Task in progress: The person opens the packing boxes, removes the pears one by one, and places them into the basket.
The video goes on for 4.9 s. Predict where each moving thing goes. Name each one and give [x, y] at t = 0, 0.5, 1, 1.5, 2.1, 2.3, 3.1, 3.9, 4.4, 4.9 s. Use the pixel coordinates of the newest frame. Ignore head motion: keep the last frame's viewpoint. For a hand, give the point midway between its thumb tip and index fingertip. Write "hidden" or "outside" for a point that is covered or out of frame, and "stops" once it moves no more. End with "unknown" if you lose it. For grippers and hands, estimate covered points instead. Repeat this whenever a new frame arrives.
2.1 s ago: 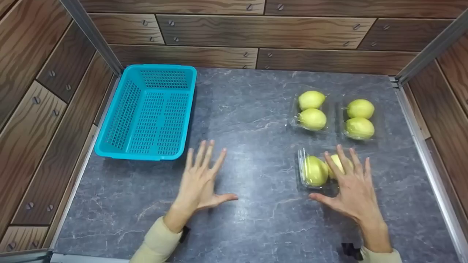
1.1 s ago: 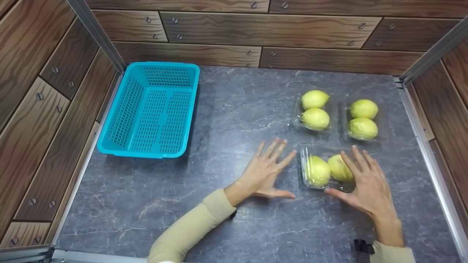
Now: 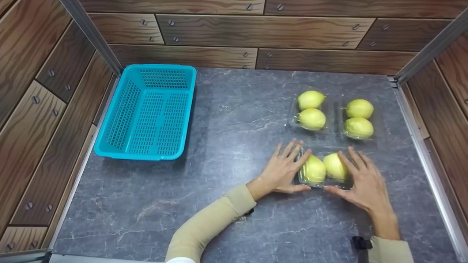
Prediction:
clear plastic clamshell box: [325, 167] [314, 162] [300, 160] [286, 158] [270, 155] [266, 155] [250, 151] [248, 147] stops
yellow-green pear: [313, 169] [302, 165] [288, 162] [275, 160] [259, 157] [255, 157] [239, 153] [237, 149] stops
yellow-green pear: [336, 166] [325, 162] [311, 159] [298, 157] [283, 155] [278, 154] [262, 150] [258, 147] stops
right hand: [336, 173] [325, 169] [314, 168] [301, 166] [287, 163] [283, 163] [266, 160] [263, 156] [268, 156] [267, 156]

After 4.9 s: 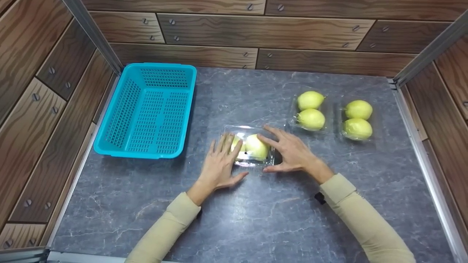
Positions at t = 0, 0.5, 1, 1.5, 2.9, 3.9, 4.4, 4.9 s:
left hand: [251, 159] [248, 154] [237, 149] [220, 153] [240, 160] stops
right hand: [266, 156] [265, 157] [271, 156] [280, 149] [277, 153] [273, 161] stops

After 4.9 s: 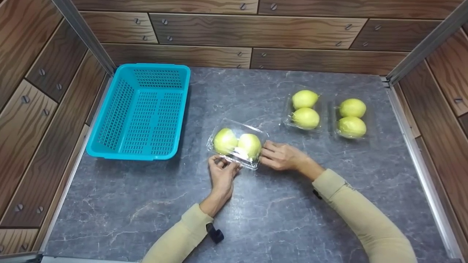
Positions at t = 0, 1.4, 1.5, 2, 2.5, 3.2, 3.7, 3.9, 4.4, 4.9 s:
left hand: [237, 162] [236, 164] [236, 164] [233, 161] [220, 153] [219, 147] [220, 151] [219, 152] stops
right hand: [268, 160] [274, 141] [274, 140] [279, 133] [282, 127] [284, 123] [282, 117] [280, 116] [278, 117] [276, 122]

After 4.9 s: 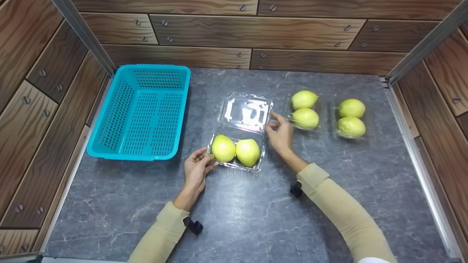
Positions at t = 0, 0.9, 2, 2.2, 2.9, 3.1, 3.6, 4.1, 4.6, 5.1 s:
left hand: [219, 156] [219, 155] [217, 153] [218, 152] [231, 155] [231, 157] [230, 155] [234, 155] [237, 155] [238, 153]
right hand: [275, 122] [279, 135] [269, 151] stops

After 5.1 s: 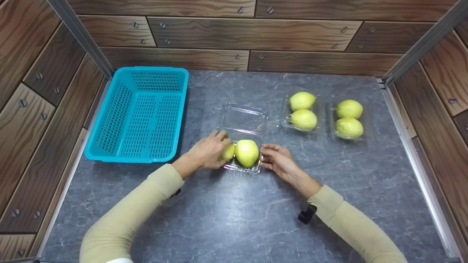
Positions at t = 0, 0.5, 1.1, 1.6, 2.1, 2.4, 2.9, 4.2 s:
yellow-green pear: [226, 150] [227, 150] [227, 149] [223, 148] [200, 144] [176, 139] [159, 130] [137, 136]
left hand: [237, 155] [238, 154] [237, 154] [234, 153] [211, 151] [190, 145] [172, 137] [150, 138]

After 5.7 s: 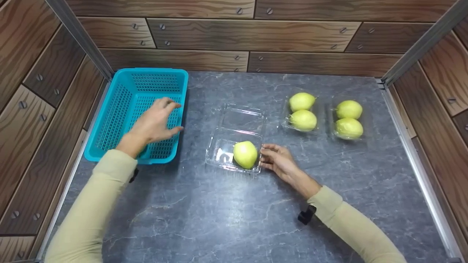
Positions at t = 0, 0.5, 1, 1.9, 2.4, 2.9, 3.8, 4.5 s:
yellow-green pear: [246, 154] [246, 154] [246, 154] [247, 155] [247, 155] [248, 155] [239, 146] [203, 127]
left hand: [191, 122] [224, 134] [245, 151] [255, 162] [257, 162] [257, 161] [247, 154] [214, 136]

